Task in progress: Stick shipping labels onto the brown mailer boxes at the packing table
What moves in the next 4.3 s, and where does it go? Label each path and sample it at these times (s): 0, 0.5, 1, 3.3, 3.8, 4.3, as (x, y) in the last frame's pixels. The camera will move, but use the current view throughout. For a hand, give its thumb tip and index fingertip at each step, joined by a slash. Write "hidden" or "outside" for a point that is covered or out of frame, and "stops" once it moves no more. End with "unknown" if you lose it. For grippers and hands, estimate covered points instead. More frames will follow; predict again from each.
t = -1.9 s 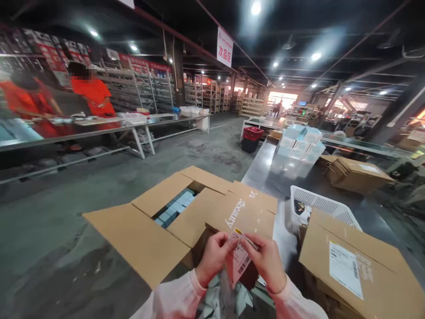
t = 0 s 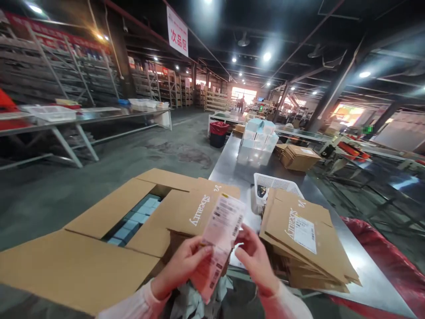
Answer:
strip of shipping labels: (216, 244) (205, 264) (197, 261) (190, 213) (220, 238) (204, 261)
flat brown mailer box: (201, 208) (201, 208) (201, 208) (219, 200) (304, 230) (304, 230)
left hand: (211, 243)/(213, 240) (203, 235)/(194, 249) (197, 233)/(188, 249) (190, 194)/(192, 196) (216, 241)/(217, 241) (206, 239)/(203, 247)
right hand: (242, 246)/(241, 228) (205, 235)/(206, 238) (198, 234)/(197, 235) (241, 218)/(248, 206) (253, 245)/(252, 230) (206, 235)/(205, 235)

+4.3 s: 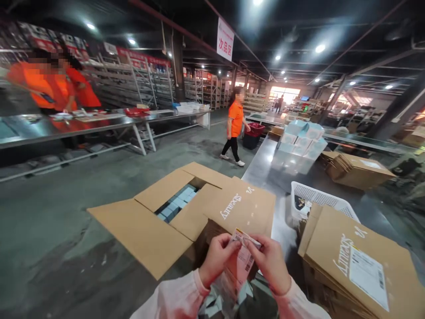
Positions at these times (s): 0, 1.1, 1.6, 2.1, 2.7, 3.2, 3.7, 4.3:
strip of shipping labels: (240, 263) hidden (225, 211) (232, 245) (233, 257) (228, 269) (222, 235) (235, 226)
flat brown mailer box: (242, 207) (241, 212) (275, 223) (352, 249) (352, 249) (352, 249) (352, 249) hidden
flat brown mailer box: hidden hidden (245, 211) (245, 211) (245, 211) (245, 211) (246, 213) (375, 272)
right hand: (245, 238)/(242, 237) (258, 233)/(265, 231) unknown

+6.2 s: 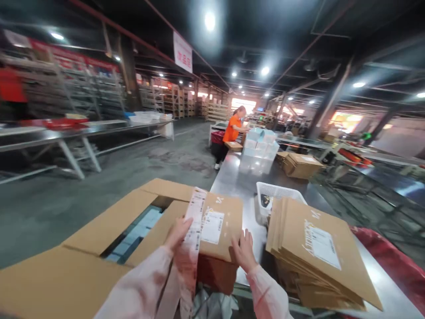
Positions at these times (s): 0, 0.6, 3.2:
flat brown mailer box: (216, 225) (345, 256) hidden
flat brown mailer box: hidden (229, 229) (336, 250)
right hand: (232, 235)/(239, 227) (298, 250)/(300, 236) (306, 240)/(309, 231)

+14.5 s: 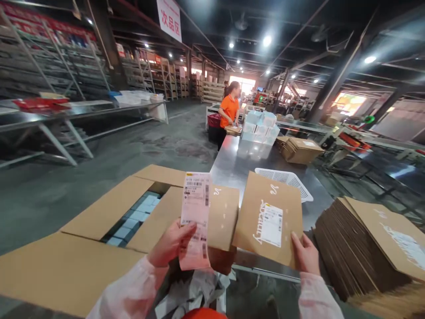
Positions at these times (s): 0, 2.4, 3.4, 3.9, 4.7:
strip of shipping labels: (196, 222) (207, 216) (194, 245) (175, 234) (213, 229)
flat brown mailer box: (218, 217) (271, 233) (257, 232) (257, 232) hidden
flat brown mailer box: hidden (196, 207) (196, 207) (196, 207) (271, 232)
left hand: (198, 221)/(199, 221) (201, 225)/(204, 219) (208, 250)/(209, 245) (179, 232)/(183, 239) (207, 232)/(208, 239)
right hand: (290, 230)/(290, 230) (281, 239)/(288, 234) (210, 206)/(213, 209) (199, 254)/(193, 247) (260, 247)/(267, 231)

